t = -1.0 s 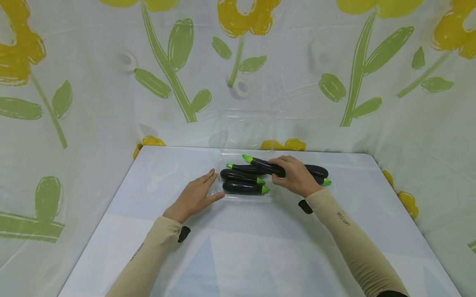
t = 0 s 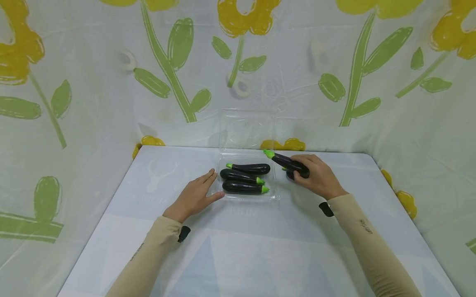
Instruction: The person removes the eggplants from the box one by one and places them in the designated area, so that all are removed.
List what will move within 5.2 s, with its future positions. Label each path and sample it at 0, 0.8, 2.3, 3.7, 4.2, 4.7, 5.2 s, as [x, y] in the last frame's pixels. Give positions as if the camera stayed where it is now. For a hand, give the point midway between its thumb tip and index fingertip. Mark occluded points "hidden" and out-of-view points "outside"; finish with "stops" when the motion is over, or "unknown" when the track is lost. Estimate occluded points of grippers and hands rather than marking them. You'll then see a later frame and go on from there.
dark purple eggplant: [288, 163] [304, 172] [308, 186] [308, 186] [314, 188] stops
right hand: [292, 167] [311, 177] [314, 190] [314, 188] [305, 183] [289, 179] [273, 177]

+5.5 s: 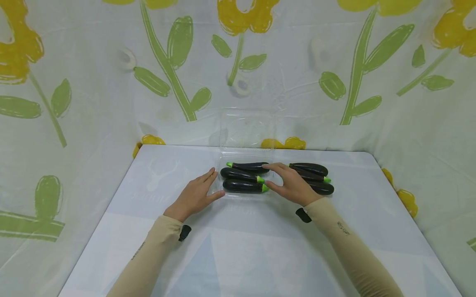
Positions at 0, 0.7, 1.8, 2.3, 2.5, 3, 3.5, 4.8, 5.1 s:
dark purple eggplant: [245, 186] [245, 186] [245, 187] [245, 187] [245, 187] [246, 186] [245, 182] [260, 174] [270, 172]
right hand: [263, 176] [239, 180] [235, 187] [234, 187] [234, 187] [235, 186] [235, 183] [254, 174] [263, 173]

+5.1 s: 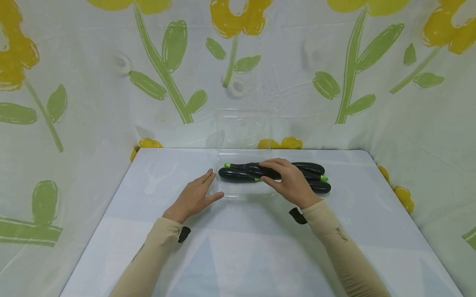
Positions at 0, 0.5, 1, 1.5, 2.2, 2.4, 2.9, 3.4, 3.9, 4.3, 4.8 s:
dark purple eggplant: [266, 172] [279, 171] [295, 173] [305, 183] [308, 193] [308, 192] [308, 193] [308, 193] [299, 192] stops
right hand: [259, 173] [272, 171] [288, 174] [299, 182] [301, 193] [302, 194] [303, 194] [303, 194] [302, 187] [299, 181] [288, 172]

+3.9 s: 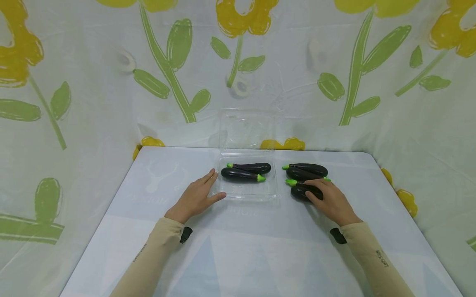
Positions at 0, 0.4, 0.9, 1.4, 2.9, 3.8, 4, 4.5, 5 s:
right hand: [305, 189] [302, 182] [291, 173] [274, 165] [251, 167] stops

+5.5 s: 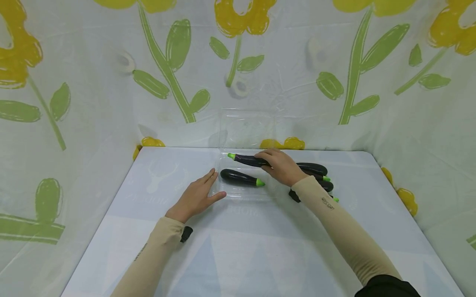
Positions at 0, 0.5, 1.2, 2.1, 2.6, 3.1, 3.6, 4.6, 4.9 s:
dark purple eggplant: [251, 161] [259, 162] [285, 169] [312, 187] [314, 197] [316, 204] [316, 205] [326, 207] [326, 207]
right hand: [257, 163] [266, 166] [291, 172] [321, 192] [323, 201] [323, 207] [322, 208] [305, 197] [292, 192]

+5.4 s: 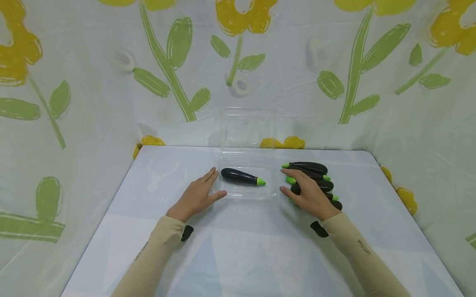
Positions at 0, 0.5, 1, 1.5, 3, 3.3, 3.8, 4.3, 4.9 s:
dark purple eggplant: [242, 177] [242, 177] [242, 177] [242, 177] [242, 177] [241, 176] [240, 171] [241, 166] [250, 173]
right hand: [280, 181] [261, 175] [248, 162] [240, 158] [231, 176] [231, 175] [230, 170] [232, 165] [242, 172]

